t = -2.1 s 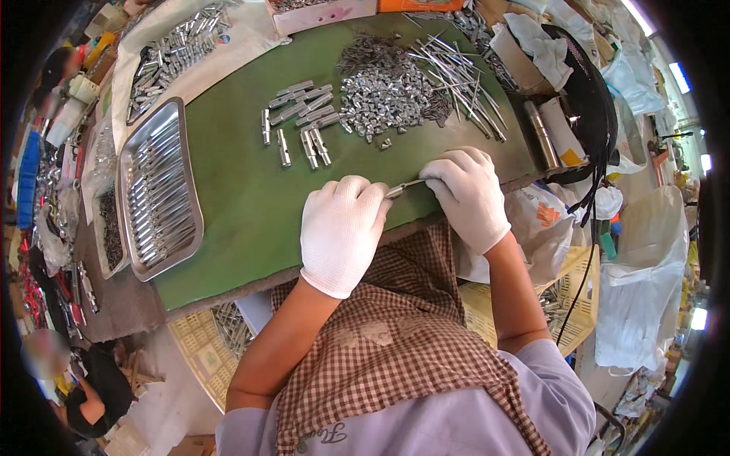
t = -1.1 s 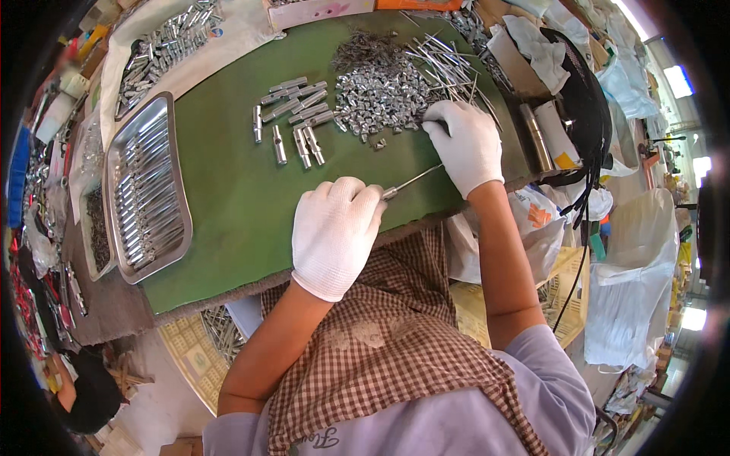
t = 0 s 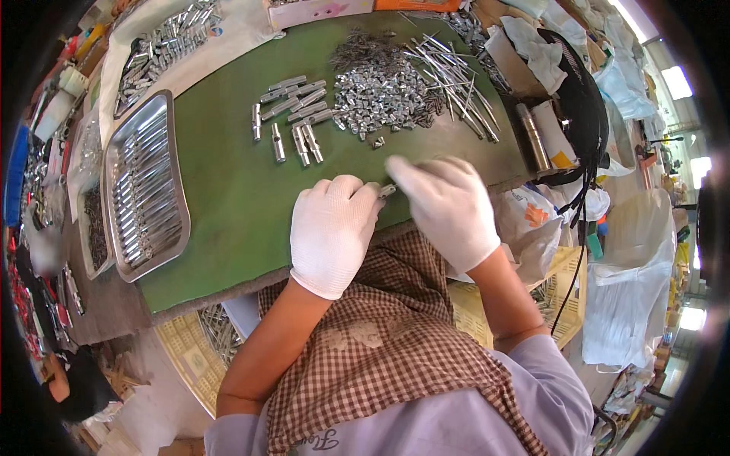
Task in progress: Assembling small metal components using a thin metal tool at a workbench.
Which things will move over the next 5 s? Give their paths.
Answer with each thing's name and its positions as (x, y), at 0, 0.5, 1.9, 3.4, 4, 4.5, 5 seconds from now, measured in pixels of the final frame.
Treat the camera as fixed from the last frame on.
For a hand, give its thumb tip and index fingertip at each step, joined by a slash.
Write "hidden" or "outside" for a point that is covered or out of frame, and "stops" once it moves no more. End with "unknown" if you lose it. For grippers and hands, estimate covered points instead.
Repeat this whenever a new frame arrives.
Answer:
silver cylindrical body: (255, 122) (255, 122) (256, 116) (375, 196) (375, 196) (371, 200) (374, 195)
thin metal rod: hidden hidden (475, 148) (411, 177) (399, 183) stops
left hand: (372, 204)/(373, 194) (381, 200)/(381, 192) (251, 126)/(242, 120) (363, 206)/(364, 198) (365, 207)/(365, 198) (363, 208)/(359, 201) (361, 205)/(359, 199)
right hand: (420, 192)/(398, 163) (472, 122)/(483, 113) (478, 147)/(475, 127) (432, 142)/(430, 134) (411, 171)/(405, 164) (387, 200)/(378, 187) (410, 184)/(396, 158)

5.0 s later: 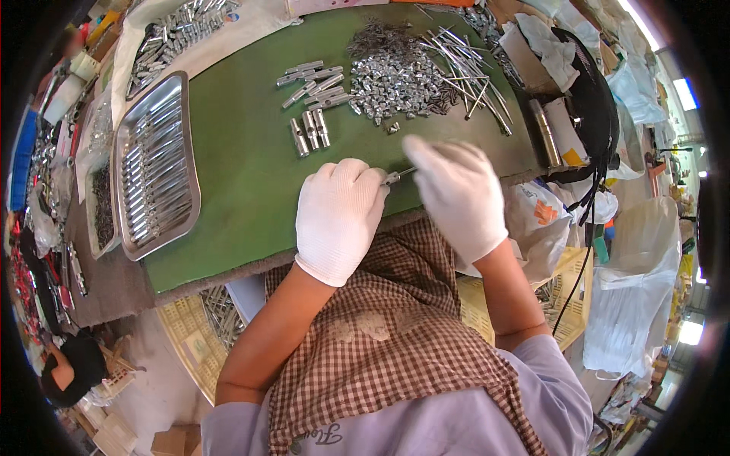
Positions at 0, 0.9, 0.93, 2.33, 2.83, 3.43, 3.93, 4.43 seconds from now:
silver cylindrical body: (388, 180) (340, 175) (314, 165) hidden hidden hidden hidden hidden
silver cylindrical body: (298, 138) (298, 138) (298, 138) hidden (382, 185) (381, 185) stops
thin metal rod: (409, 171) (387, 165) (387, 165) hidden hidden hidden hidden hidden
left hand: (374, 191)/(372, 184) (332, 182)/(331, 169) (305, 173)/(302, 160) (352, 185)/(361, 169) (368, 195)/(367, 186) stops
right hand: (424, 171)/(411, 144) (480, 108)/(475, 99) (484, 107)/(481, 100) (430, 180)/(423, 171) (423, 179)/(421, 172) (446, 115)/(445, 110) (443, 122)/(440, 117) (400, 179)/(393, 166)

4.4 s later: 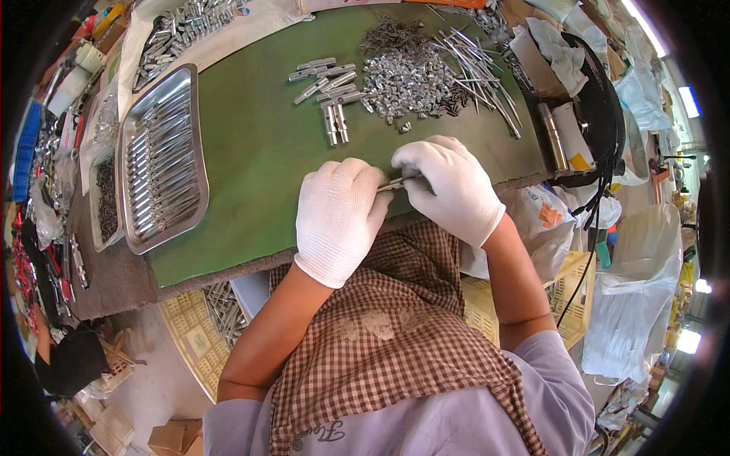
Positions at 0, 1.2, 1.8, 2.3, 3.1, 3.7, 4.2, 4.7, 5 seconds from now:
thick steel cylinder tapping tool: (552, 137) (551, 130) (455, 179) (550, 137) stops
silver cylindrical body: (330, 125) (330, 125) (330, 125) (330, 125) (330, 125) (330, 125) (323, 140) (400, 187) (400, 187)
thin metal rod: (413, 177) (430, 170) (421, 170) (430, 168) hidden hidden hidden hidden hidden
thin metal rod: hidden hidden hidden hidden (457, 161) (449, 156) (427, 174) (426, 179) (420, 180)
left hand: (380, 197)/(376, 185) (378, 194)/(375, 186) (379, 194)/(374, 186) (384, 195)/(384, 182) (192, 126)/(188, 122) (205, 131)/(214, 117) (317, 154)/(310, 149) (385, 199)/(386, 188) (384, 200)/(387, 190)
right hand: (410, 178)/(404, 165) (541, 137)/(553, 111) (452, 203)/(471, 157) (498, 111)/(503, 101) (457, 153)/(457, 144) (448, 158)/(443, 133) (446, 175)/(441, 167) (440, 181)/(436, 173) (436, 178)/(432, 170)

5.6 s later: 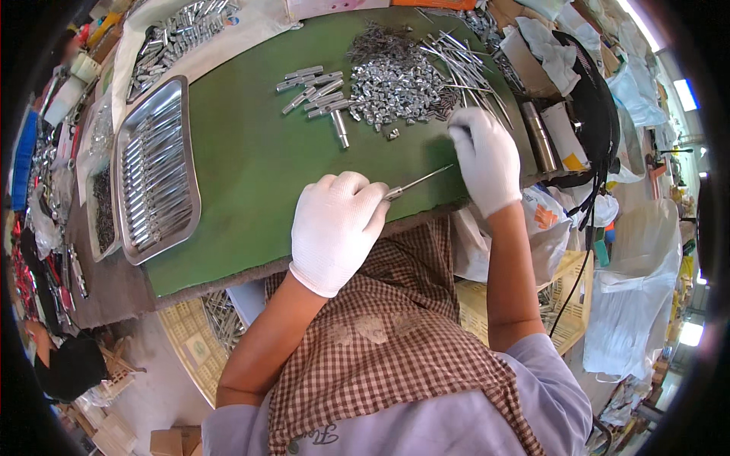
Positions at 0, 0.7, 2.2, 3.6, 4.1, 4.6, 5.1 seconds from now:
thick steel cylinder tapping tool: (538, 137) (538, 137) (423, 206) (541, 136) stops
silver cylindrical body: (340, 129) (340, 129) (340, 129) (340, 129) (344, 130) (388, 190) (388, 193)
left hand: (378, 204)/(379, 195) (373, 208)/(371, 199) (378, 202)/(380, 189) (148, 123)/(155, 119) (339, 153)/(328, 145) (373, 201)/(375, 188) (377, 201)/(377, 193)
right hand: (450, 131)/(451, 126) (397, 198)/(398, 192) (430, 224)/(440, 169) (494, 93)/(501, 85) (434, 171)/(432, 163) (440, 180)/(437, 174) (438, 178)/(433, 173)

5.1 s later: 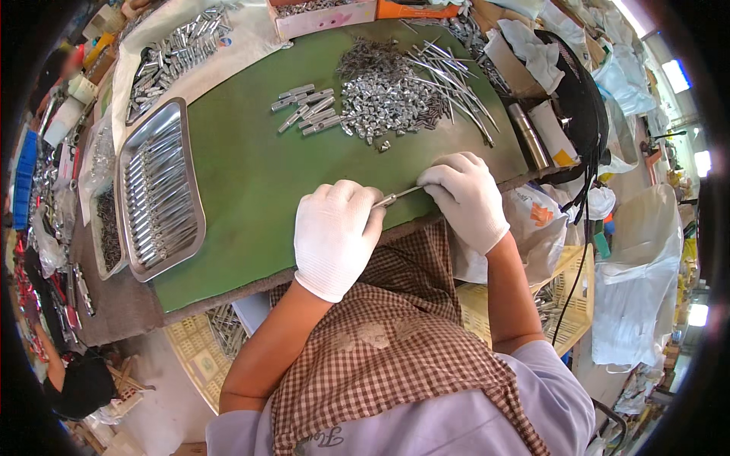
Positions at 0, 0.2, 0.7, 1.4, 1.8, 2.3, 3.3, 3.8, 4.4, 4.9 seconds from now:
thick steel cylinder tapping tool: (528, 136) (528, 136) (528, 136) (528, 136) (522, 134) (419, 208) (417, 211) (408, 217) (531, 136) (533, 134)
thin metal rod: (414, 189) (415, 187) (419, 185) (419, 183) (419, 182) (420, 177) (422, 174) (417, 177) (417, 178) hidden
left hand: (374, 211)/(373, 204) (373, 212)/(372, 204) (377, 213)/(373, 205) (375, 212)/(374, 201) (377, 210)/(375, 202) (374, 210)/(372, 201) (374, 210)/(370, 205) (373, 210)/(369, 207) (381, 209)/(377, 201) (218, 151)/(212, 144)
right hand: (432, 186)/(427, 181) (433, 171)/(430, 166) (431, 144)/(427, 135) (402, 204)/(397, 195) (505, 149)/(514, 120) (430, 238)/(416, 191) (422, 236)/(437, 176) (423, 247)/(428, 188) (519, 154)/(537, 128) (500, 131)/(506, 128)

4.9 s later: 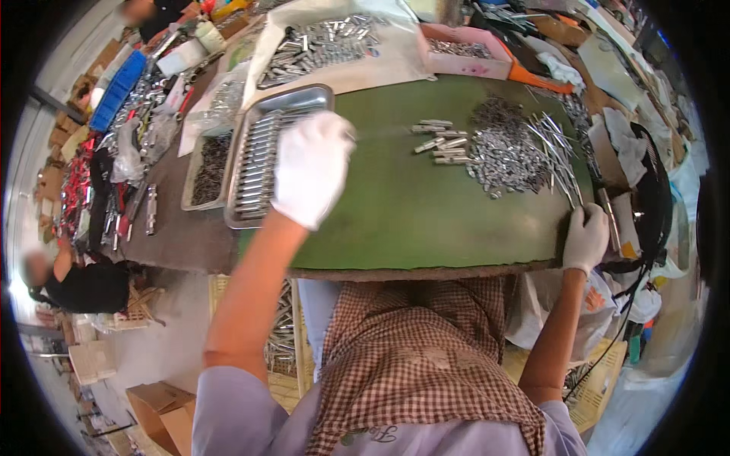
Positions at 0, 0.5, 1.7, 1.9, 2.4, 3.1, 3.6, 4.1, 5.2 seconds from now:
thick steel cylinder tapping tool: (609, 219) (609, 219) (609, 219) (609, 219) (609, 219) (609, 219) (609, 219) (609, 219) (503, 256)
silver cylindrical body: (427, 129) (427, 129) (479, 233) stops
thin metal rod: hidden hidden (498, 236) (494, 236) (495, 236) (506, 232) (496, 235) hidden (512, 229)
left hand: (348, 147)/(343, 139) (265, 114)/(269, 110) (466, 233)/(471, 225) (459, 241)/(460, 234) (461, 247)/(469, 233) (462, 246)/(471, 236) (466, 248)/(472, 236) (461, 251)/(462, 244) (467, 247)/(471, 236)
right hand: (580, 207)/(585, 206) (595, 214)/(598, 209) (510, 240)/(509, 233) (507, 240)/(506, 233) (508, 239)/(504, 232) (533, 191)/(534, 189) (510, 232)/(504, 226) (483, 248)/(479, 231) (495, 285)/(512, 236)

